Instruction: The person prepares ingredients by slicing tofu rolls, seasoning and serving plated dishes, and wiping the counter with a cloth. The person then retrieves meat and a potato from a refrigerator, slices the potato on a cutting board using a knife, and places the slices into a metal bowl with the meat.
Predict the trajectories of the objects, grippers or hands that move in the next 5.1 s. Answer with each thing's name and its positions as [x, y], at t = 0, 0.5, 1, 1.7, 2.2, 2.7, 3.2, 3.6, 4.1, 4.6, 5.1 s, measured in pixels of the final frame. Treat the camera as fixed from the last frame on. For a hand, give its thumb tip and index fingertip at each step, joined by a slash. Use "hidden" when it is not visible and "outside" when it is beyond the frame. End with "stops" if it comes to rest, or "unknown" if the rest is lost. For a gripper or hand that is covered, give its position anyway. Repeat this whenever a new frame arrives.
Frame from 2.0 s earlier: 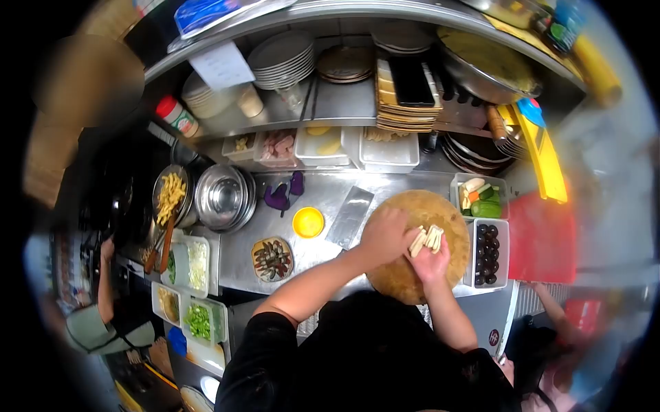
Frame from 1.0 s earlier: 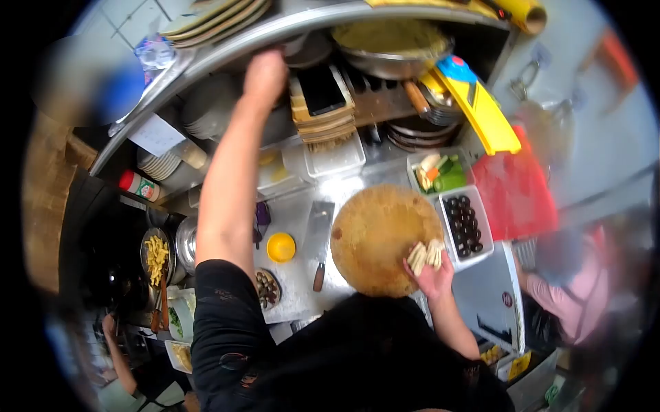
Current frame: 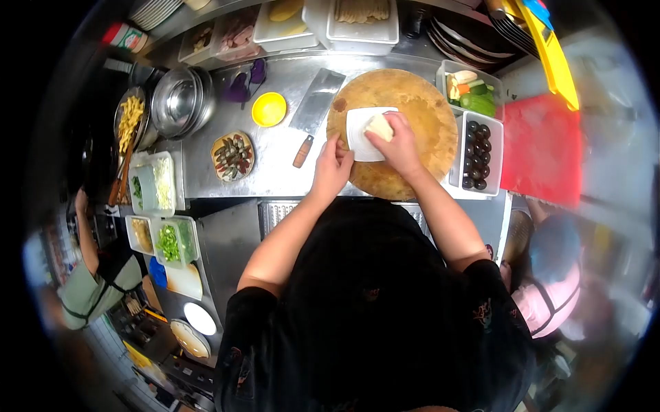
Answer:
bunch of sliced tofu strips: [378, 128] [426, 148] [261, 181] [156, 271] [148, 290] [145, 272] [162, 298] [164, 296] [133, 272] hidden hidden
white square plate: [369, 134] [333, 153] [256, 265] [249, 203] [164, 286] [158, 272] [169, 302] [167, 300] stops
white container lid: hidden hidden hidden hidden hidden hidden hidden hidden hidden [324, 17] [373, 17]
left hand: [351, 154]/[343, 138] [311, 176]/[314, 161] [249, 281]/[247, 278] [236, 234]/[234, 216] [170, 288]/[167, 287] [161, 274]/[162, 274] [169, 302]/[170, 301] [160, 308]/[162, 316] [241, 172]/[236, 156] [317, 31]/[313, 32] [378, 31]/[376, 29]
right hand: [370, 133]/[382, 117] [454, 130]/[443, 120] [327, 155]/[326, 133] [235, 235]/[203, 216] [260, 184]/[237, 160] [264, 176]/[244, 154] [265, 183]/[242, 165] [252, 185]/[237, 167] [297, 178]/[292, 155] [418, 209]/[430, 191] [455, 217]/[466, 204]

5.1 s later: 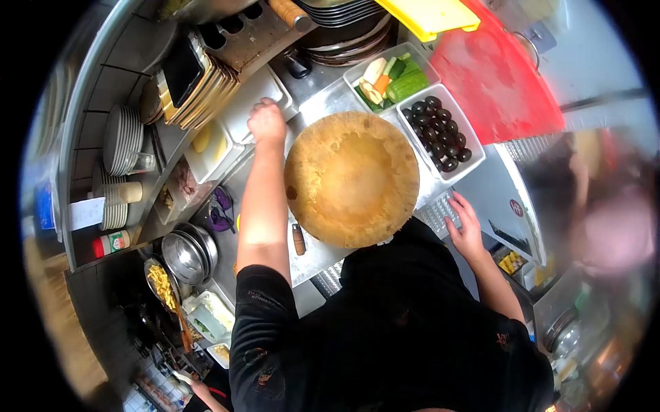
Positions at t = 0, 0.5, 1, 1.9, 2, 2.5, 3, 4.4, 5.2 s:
cleaver with wooden handle: [295, 227] [295, 227] [295, 227] [275, 205] [272, 204] [274, 205] [330, 183] [340, 171] [340, 171]
brown sauce bottle with black top: [297, 64] [297, 64] [297, 64] [297, 64] [297, 64] [303, 90] [306, 139] [223, 252] [221, 253]
left hand: [267, 110]/[265, 108] [277, 120]/[274, 102] [288, 154]/[281, 137] [309, 253]/[294, 243] [302, 253]/[288, 245] [303, 245]/[284, 232] [322, 238]/[290, 227] [233, 246]/[231, 244] [230, 248]/[230, 247]
right hand: [448, 219]/[450, 201] [454, 209]/[456, 191] [351, 129]/[339, 102] [286, 61]/[295, 50] [278, 70]/[284, 55] [296, 108]/[285, 95] [276, 166]/[259, 151] [382, 211]/[376, 192] [366, 184]/[361, 164]

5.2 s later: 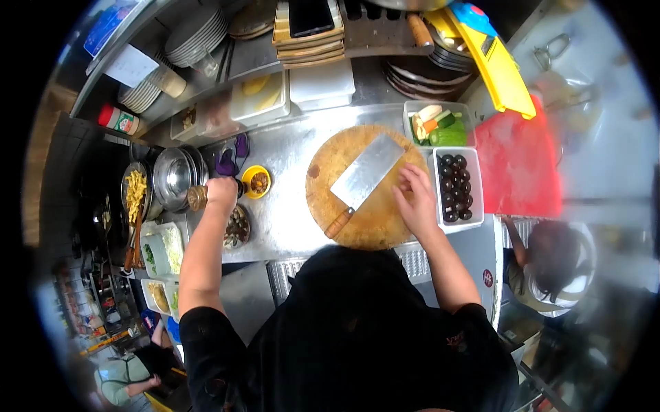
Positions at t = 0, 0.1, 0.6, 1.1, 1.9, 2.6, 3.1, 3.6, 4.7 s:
brown sauce bottle with black top: [213, 193] [214, 192] [214, 185] [207, 186] [181, 195] [191, 187] [224, 193] [377, 108] hidden
left hand: [230, 190]/[229, 190] [230, 189]/[229, 189] [231, 186]/[230, 186] [220, 188]/[220, 187] [197, 195]/[197, 194] [207, 187]/[206, 187] [227, 198]/[222, 194] [379, 116]/[376, 94] [298, 180]/[263, 151]
right hand: [395, 191]/[401, 173] [395, 180]/[400, 162] [393, 190]/[394, 174] [399, 204]/[402, 188] [391, 202]/[394, 187] [395, 203]/[397, 186] [408, 205]/[411, 189] [439, 223]/[448, 208] unknown

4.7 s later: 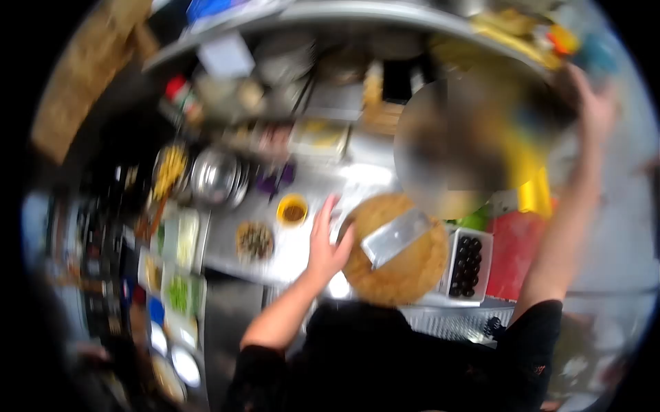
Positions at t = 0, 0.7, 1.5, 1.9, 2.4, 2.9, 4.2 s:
blue-capped bottle: [595, 57] [253, 238] [264, 213] [271, 223] [402, 222] [589, 37] [552, 2]
left hand: [350, 229]/[331, 194] [259, 248]/[252, 226] [270, 206]/[270, 197] [266, 232]/[258, 211] [399, 255]/[367, 192] [349, 266]/[334, 230] [183, 287]/[175, 280]
right hand: [566, 67]/[584, 64] [334, 275]/[343, 247] [393, 284]/[407, 264] [388, 277]/[399, 256] [377, 246]/[406, 194] [571, 35]/[587, 42] [406, 95]/[444, 41]

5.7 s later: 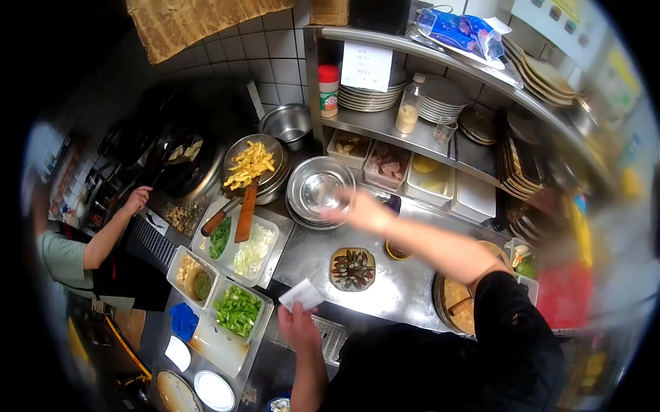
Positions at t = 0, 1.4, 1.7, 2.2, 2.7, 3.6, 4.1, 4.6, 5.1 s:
small white paper ticket: [301, 297] [395, 62] [404, 63] hidden hidden hidden hidden hidden hidden
small yellow bowl: [397, 249] [397, 249] [397, 249] [397, 249] [397, 249] [393, 254] [353, 280] [338, 275] [342, 267]
left hand: [299, 304]/[295, 296] [312, 306]/[313, 303] [320, 304]/[321, 301] [331, 303]/[330, 300] [341, 290]/[332, 283] [366, 282]/[359, 270] [347, 288]/[346, 277] [332, 281]/[328, 268] [338, 273]/[327, 260]
right hand: [324, 209]/[331, 193] [402, 64]/[397, 65] [410, 59]/[407, 61] [431, 150]/[436, 136] [432, 258]/[434, 250] [403, 261]/[402, 252] [382, 284]/[385, 270] [431, 288]/[432, 280] [438, 289]/[438, 282]

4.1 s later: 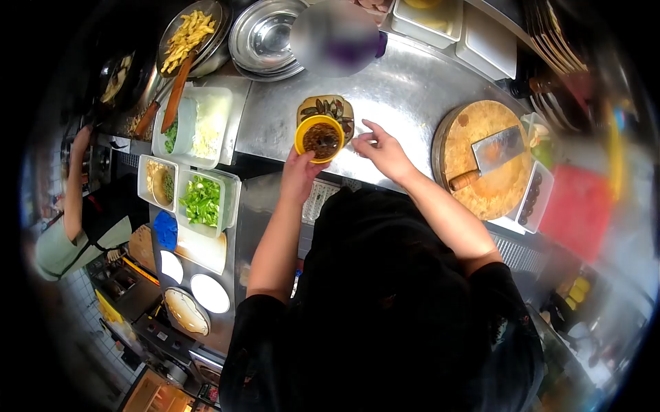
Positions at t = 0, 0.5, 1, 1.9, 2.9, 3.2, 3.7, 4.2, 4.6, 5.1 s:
small yellow bowl: [320, 139] [303, 134] [307, 124] [311, 118] [328, 111] [389, 99] [417, 89] stops
left hand: [312, 152]/[312, 136] [295, 143]/[289, 127] [301, 132]/[288, 118] [309, 128]/[290, 109] [320, 136]/[326, 101] [379, 104]/[370, 100] [398, 122]/[395, 121] [310, 160]/[300, 150] [310, 146]/[305, 135] [313, 149]/[307, 135]
right hand: [357, 144]/[363, 124] [427, 152]/[430, 140] [436, 156]/[438, 145] [441, 157]/[443, 146] [459, 193]/[465, 183] [473, 202]/[480, 191] [481, 198]/[494, 180] [434, 190]/[438, 169] [426, 197]/[432, 177] [418, 197]/[423, 177]

